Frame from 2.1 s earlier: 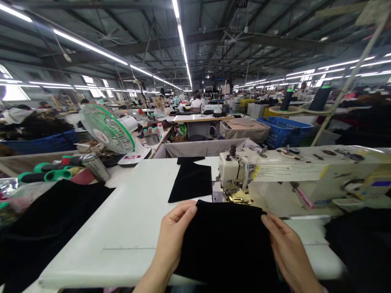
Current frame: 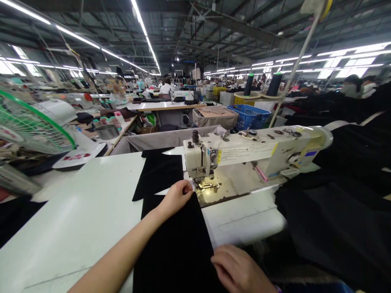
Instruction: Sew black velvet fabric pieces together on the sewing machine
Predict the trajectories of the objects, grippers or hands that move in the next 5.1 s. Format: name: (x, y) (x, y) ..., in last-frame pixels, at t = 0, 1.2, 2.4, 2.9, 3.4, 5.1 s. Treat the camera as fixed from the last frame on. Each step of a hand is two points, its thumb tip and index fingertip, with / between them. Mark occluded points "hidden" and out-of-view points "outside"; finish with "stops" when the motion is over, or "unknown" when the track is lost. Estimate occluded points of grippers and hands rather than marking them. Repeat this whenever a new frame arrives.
black velvet fabric piece: (174, 244) (174, 204) (162, 175) (155, 176) stops
black velvet fabric piece: hidden hidden (316, 211) (273, 213) (207, 217) (185, 256)
left hand: (191, 193)/(191, 194) (190, 239)/(207, 228) (192, 189)/(193, 181) (199, 221)/(207, 199) (200, 199)/(194, 188) (150, 237)/(144, 249)
right hand: (222, 261)/(211, 266) (213, 227)/(201, 225) unknown

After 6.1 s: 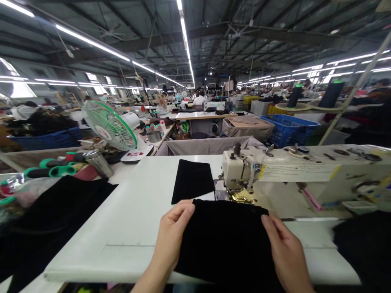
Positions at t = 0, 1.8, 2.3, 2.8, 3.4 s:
black velvet fabric piece: (225, 243) (199, 241) (203, 251) (204, 235) (204, 224)
left hand: (195, 206)/(198, 207) (199, 194)/(187, 195) (229, 206)/(227, 205) (232, 189)/(229, 186) (232, 266)/(251, 259)
right hand: (263, 217)/(258, 214) (270, 246)/(274, 244) (262, 291)/(249, 289) (260, 269)/(246, 263) (260, 264)/(242, 244)

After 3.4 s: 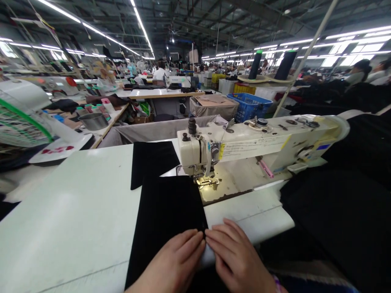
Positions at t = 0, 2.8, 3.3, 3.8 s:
black velvet fabric piece: (168, 220) hidden (150, 175) (150, 175)
black velvet fabric piece: hidden (211, 237) (199, 255) (191, 266)
left hand: (193, 265)/(213, 250) (169, 167)/(158, 170) unknown
right hand: (221, 253)/(202, 240) (253, 218)/(245, 215) unknown

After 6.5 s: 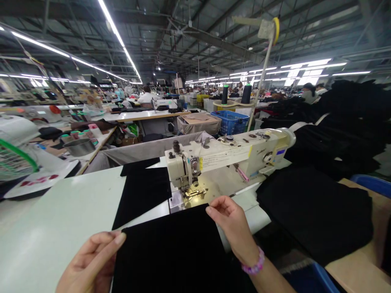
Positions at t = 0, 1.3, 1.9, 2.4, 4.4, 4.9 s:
black velvet fabric piece: (171, 254) (163, 248) (156, 216) (154, 190) (137, 192) (137, 192)
black velvet fabric piece: hidden hidden hidden hidden (191, 232) (145, 178)
left hand: (126, 240)/(112, 244) (179, 195)/(179, 191) (184, 240)/(195, 232) (180, 209)/(187, 207) (162, 211)/(168, 205) unknown
right hand: (207, 208)/(212, 208) (210, 258)/(196, 262) (199, 233)/(187, 232) (191, 206)/(185, 207) (202, 225)/(189, 206) (242, 154)/(231, 147)

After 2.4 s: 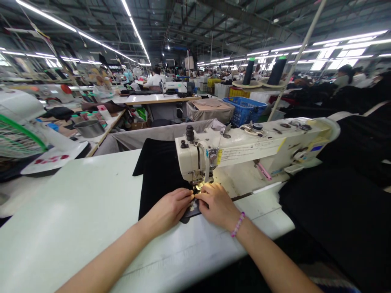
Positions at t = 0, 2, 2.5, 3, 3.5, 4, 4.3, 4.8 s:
black velvet fabric piece: (162, 181) (145, 179) stops
black velvet fabric piece: hidden (217, 262) hidden (197, 272) (193, 235) (188, 260) (193, 267) (191, 281)
left hand: (191, 204)/(198, 202) (174, 222)/(180, 212) unknown
right hand: (202, 201)/(195, 201) (247, 274)/(210, 217) unknown

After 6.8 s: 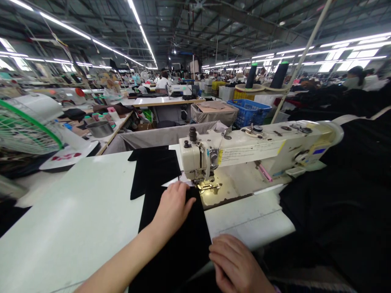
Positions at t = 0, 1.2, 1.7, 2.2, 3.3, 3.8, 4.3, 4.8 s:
black velvet fabric piece: (177, 240) (163, 174) (156, 176) (151, 179) stops
black velvet fabric piece: hidden hidden (329, 202) (357, 226) (214, 246) (175, 235) (189, 270) (182, 236)
left hand: (193, 202)/(194, 200) (189, 194)/(196, 192) (184, 184)/(187, 175) (182, 211)/(191, 204) (175, 182)/(178, 182) unknown
right hand: (225, 263)/(207, 260) (208, 198)/(200, 195) (318, 215)/(323, 216) (336, 212)/(337, 217) (242, 246)/(244, 198) unknown

